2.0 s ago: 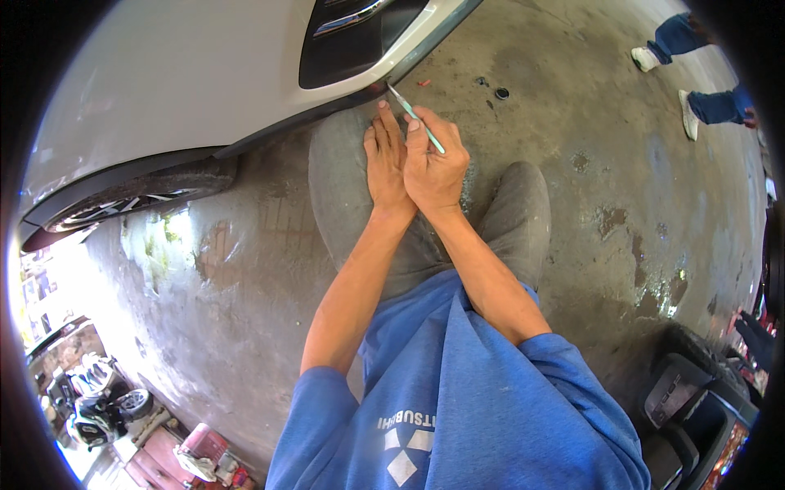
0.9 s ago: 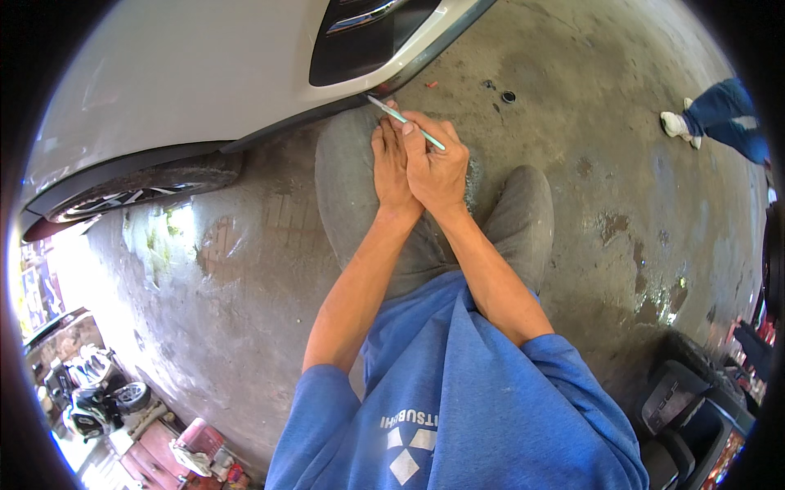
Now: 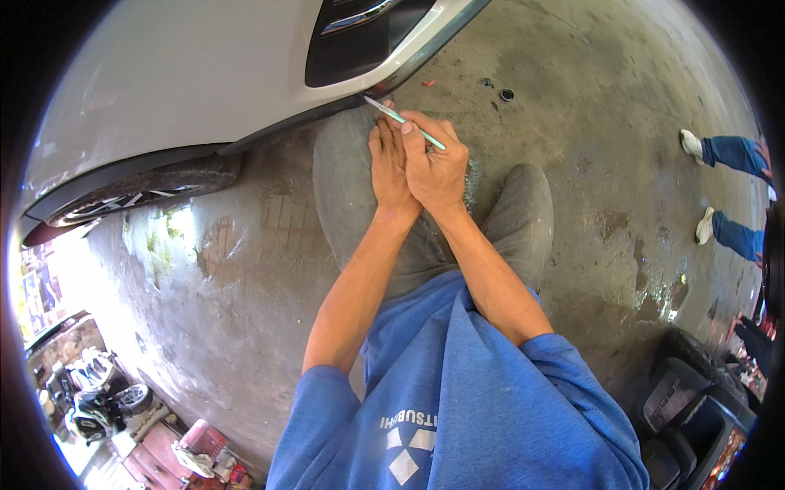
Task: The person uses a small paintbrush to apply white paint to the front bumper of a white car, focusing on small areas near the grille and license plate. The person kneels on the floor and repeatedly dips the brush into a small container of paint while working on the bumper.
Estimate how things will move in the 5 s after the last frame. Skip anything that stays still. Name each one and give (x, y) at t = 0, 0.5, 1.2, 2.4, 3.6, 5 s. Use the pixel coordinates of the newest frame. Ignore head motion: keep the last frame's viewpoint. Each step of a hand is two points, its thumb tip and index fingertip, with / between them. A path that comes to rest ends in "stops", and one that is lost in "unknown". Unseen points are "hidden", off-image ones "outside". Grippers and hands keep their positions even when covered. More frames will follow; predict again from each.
small mint-green paintbrush: (404, 121) (405, 121) (408, 120) (506, 145) (530, 172) (522, 182)
left hand: (421, 144)/(403, 116) (424, 144)/(406, 116) (424, 145)/(407, 118) (414, 180)/(404, 150) (352, 261)/(349, 225) (342, 267)/(350, 227)
right hand: (405, 125)/(402, 116) (407, 124)/(403, 114) (410, 124)/(405, 117) (515, 150)/(505, 140) (536, 180)/(529, 172) (526, 183)/(520, 182)

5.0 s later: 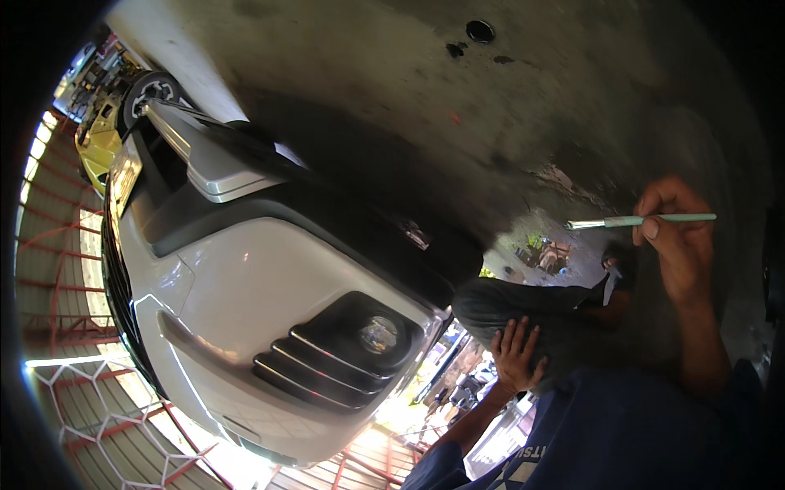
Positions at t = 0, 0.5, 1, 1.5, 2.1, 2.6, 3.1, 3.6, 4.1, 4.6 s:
small mint-green paintbrush: (640, 220) (643, 220) (644, 208) (574, 290) (495, 347) (462, 320) (457, 321) (455, 320) (461, 327) (467, 337)
left hand: (545, 355)/(537, 324) (546, 354)/(538, 322) (546, 354)/(537, 323) (549, 345)/(538, 315) (557, 329)/(537, 305) (536, 316)/(511, 301) (526, 297)/(495, 285) (521, 297)/(500, 289) (533, 305)/(514, 297) (530, 313)/(505, 301)
right hand: (648, 219)/(642, 210) (652, 219)/(642, 211) (656, 209)/(639, 195) (569, 288)/(569, 285) (492, 349)/(487, 344) (458, 321)/(455, 314) (451, 324)/(447, 315) (450, 325)/(444, 314) (455, 328)/(449, 321) (459, 334)/(450, 326)

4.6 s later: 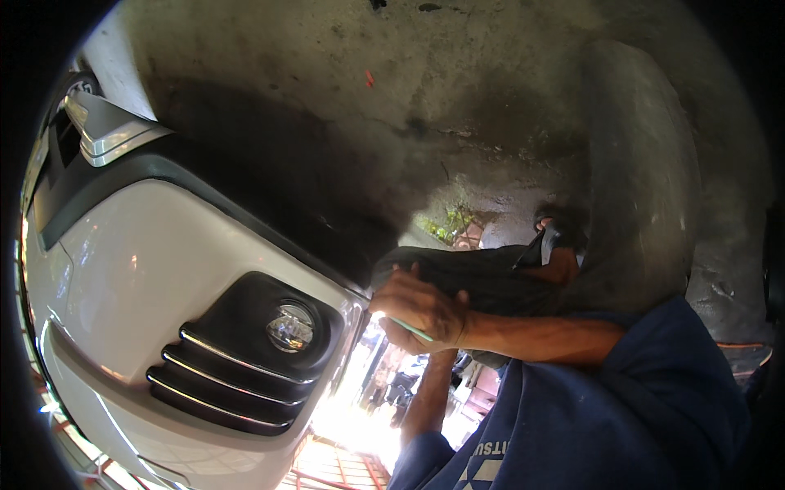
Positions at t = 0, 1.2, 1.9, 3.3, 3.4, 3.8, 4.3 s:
small mint-green paintbrush: (397, 321) (383, 312) stops
left hand: (464, 290)/(432, 280) (461, 283)/(422, 271) stops
right hand: (387, 320)/(374, 310) (377, 315)/(361, 301) stops

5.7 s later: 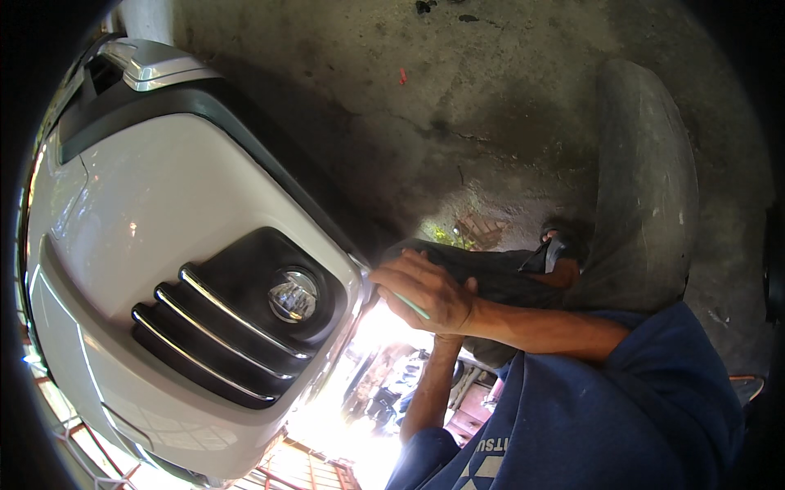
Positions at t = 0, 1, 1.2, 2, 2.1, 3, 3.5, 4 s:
small mint-green paintbrush: (392, 290) (394, 290) (393, 290) (395, 292) (395, 292) (397, 292) (398, 293) (411, 291)
left hand: (464, 287)/(428, 269) (460, 282)/(435, 269) (465, 283)/(431, 267) (465, 280)/(439, 266) (466, 281)/(441, 266) (465, 281)/(433, 266) (466, 284)/(440, 269) (474, 277)/(446, 264)
right hand: (385, 294)/(373, 275) (388, 297)/(374, 276) (387, 297)/(375, 277) (390, 297)/(377, 279) (390, 297)/(378, 279) (393, 296)/(381, 281) (394, 296)/(384, 284) (404, 292)/(399, 288)

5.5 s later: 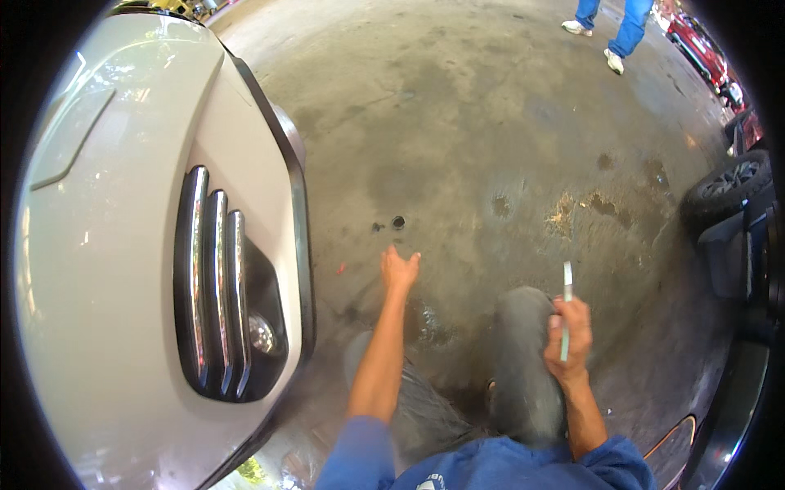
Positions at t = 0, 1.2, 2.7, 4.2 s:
small mint-green paintbrush: (567, 311) (582, 225) outside (371, 57)
small round black paint container: (399, 222) (411, 197) (408, 27) (369, 169)
left hand: (417, 257)/(388, 248) (425, 194)/(398, 185) (417, 17)/(392, 28) (374, 158)/(362, 173)
right hand: (554, 322)/(559, 305) (599, 222)/(583, 231) outside/(493, 10) (370, 59)/(367, 64)

